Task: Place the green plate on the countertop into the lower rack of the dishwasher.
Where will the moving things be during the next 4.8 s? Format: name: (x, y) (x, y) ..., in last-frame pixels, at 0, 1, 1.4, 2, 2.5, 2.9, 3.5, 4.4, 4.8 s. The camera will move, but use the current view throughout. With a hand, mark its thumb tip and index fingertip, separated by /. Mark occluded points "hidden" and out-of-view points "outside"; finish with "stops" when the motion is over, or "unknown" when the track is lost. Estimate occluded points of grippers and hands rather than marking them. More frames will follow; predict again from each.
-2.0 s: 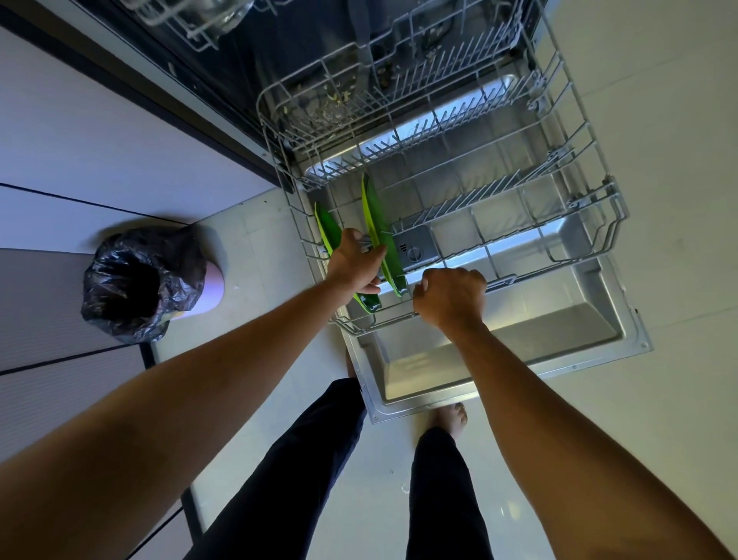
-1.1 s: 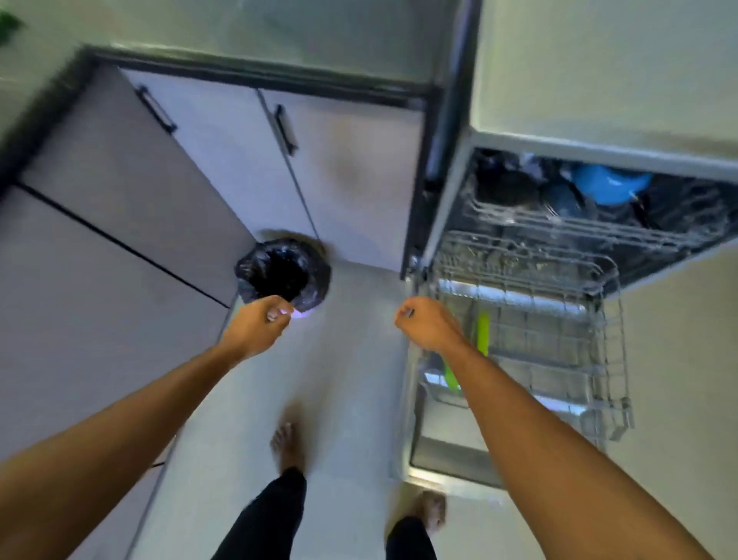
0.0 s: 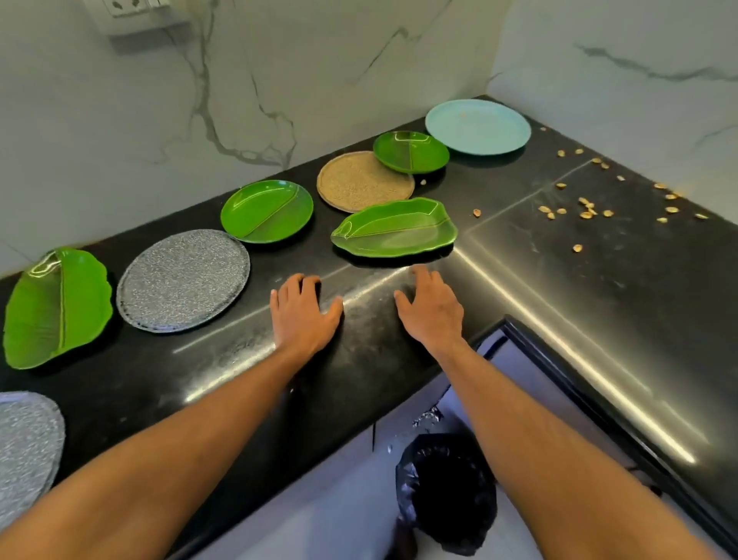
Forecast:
green leaf-shaped plate: (394, 229) (407, 238) (467, 292) outside outside outside outside outside outside
left hand: (337, 300)/(319, 290) (345, 274)/(324, 258) (341, 310)/(345, 307) outside outside outside outside outside outside
right hand: (398, 290)/(411, 272) (439, 249)/(433, 266) (490, 331)/(493, 342) outside outside outside outside outside outside

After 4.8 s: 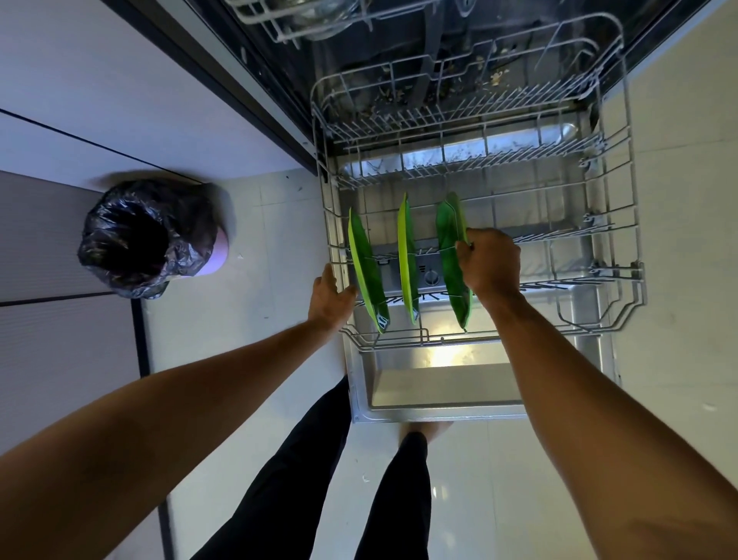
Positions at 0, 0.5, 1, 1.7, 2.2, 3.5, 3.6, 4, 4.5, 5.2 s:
round green plate: outside outside outside outside outside outside outside outside outside (511, 299)
left hand: (356, 285)/(330, 263) (349, 279)/(333, 256) (286, 308)/(291, 283) outside outside outside outside outside outside (308, 360)/(295, 332)
right hand: (459, 241)/(464, 252) (461, 260)/(476, 246) (459, 283)/(462, 279) outside outside outside outside outside outside (573, 328)/(581, 327)

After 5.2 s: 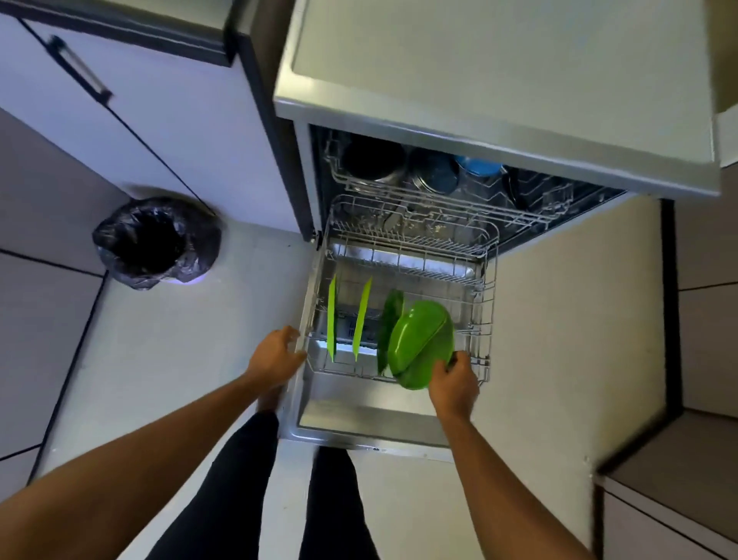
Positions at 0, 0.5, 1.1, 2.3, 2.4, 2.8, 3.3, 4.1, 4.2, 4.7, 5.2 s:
round green plate: (420, 344) (435, 337) (420, 332) (420, 332) (417, 333) (410, 335) stops
left hand: (303, 353)/(296, 337) (360, 387)/(363, 369) (347, 376)/(357, 370) (347, 376)/(358, 368) (347, 376)/(358, 368) (346, 376)/(357, 369) (355, 372)/(357, 367) (25, 309)/(38, 301) outside outside outside
right hand: (443, 365)/(446, 365) (452, 348)/(457, 348) (423, 342)/(437, 332) (425, 340)/(436, 327) (418, 340)/(431, 327) (409, 347)/(423, 335) (419, 349)/(430, 345) (191, 307)/(200, 307) (69, 289)/(86, 288) outside outside

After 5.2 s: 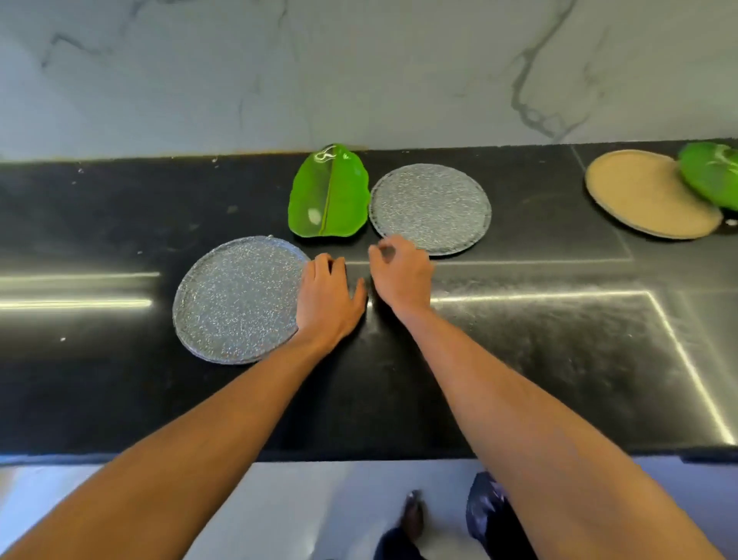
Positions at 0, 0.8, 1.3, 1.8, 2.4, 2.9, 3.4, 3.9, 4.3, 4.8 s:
green leaf-shaped plate: (329, 193) (332, 188) (410, 209) (547, 493) outside outside outside outside outside outside
left hand: (361, 281)/(341, 270) (363, 279)/(340, 260) (366, 283)/(354, 271) (393, 371)/(397, 363) outside outside outside outside outside outside
right hand: (372, 245)/(379, 248) (360, 202)/(353, 202) (457, 233)/(456, 218) outside outside outside outside outside outside outside

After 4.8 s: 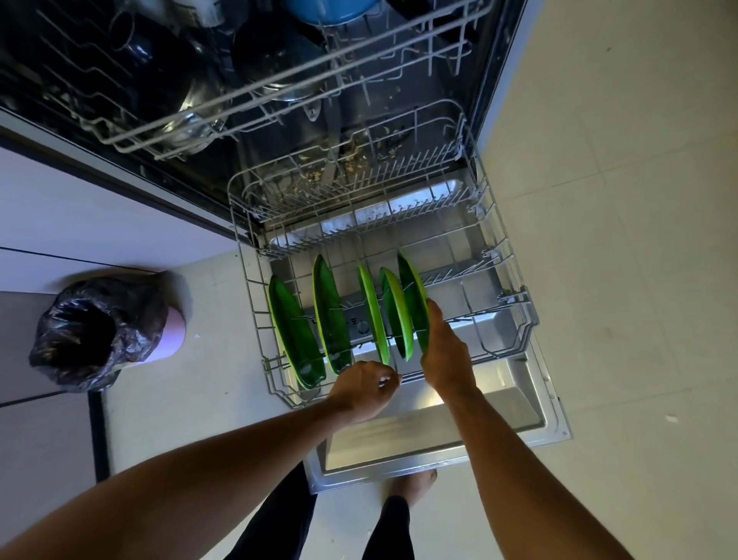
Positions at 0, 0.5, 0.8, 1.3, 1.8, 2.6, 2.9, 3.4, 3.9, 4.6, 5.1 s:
round green plate: outside outside outside outside outside outside outside outside outside outside (453, 301)
left hand: (397, 372)/(398, 375) (395, 376)/(398, 382) (365, 375)/(370, 386) (8, 412)/(62, 407) outside outside outside outside outside outside (339, 426)/(342, 416)
right hand: (427, 351)/(432, 300) (425, 340)/(440, 323) (433, 340)/(440, 332) (145, 338)/(170, 335) outside outside outside outside outside (29, 320)/(45, 282) (520, 327)/(529, 296)

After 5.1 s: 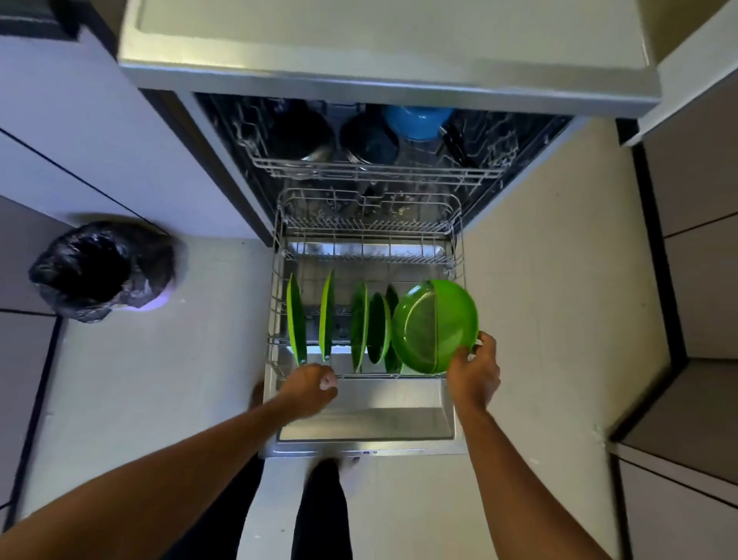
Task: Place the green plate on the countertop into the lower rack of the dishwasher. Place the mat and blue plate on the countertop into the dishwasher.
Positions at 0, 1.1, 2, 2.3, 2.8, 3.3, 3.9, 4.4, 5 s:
round green plate: (435, 326) (427, 325) (411, 323) (409, 323) (409, 323) (409, 323) hidden hidden hidden
left hand: (336, 389)/(336, 384) (367, 374)/(370, 373) (368, 372)/(369, 375) (358, 371)/(362, 374) (272, 356)/(276, 359) outside outside outside outside
right hand: (466, 351)/(475, 336) (424, 350)/(441, 326) (407, 345)/(423, 322) (412, 346)/(422, 343) (353, 342)/(352, 336) outside outside outside outside

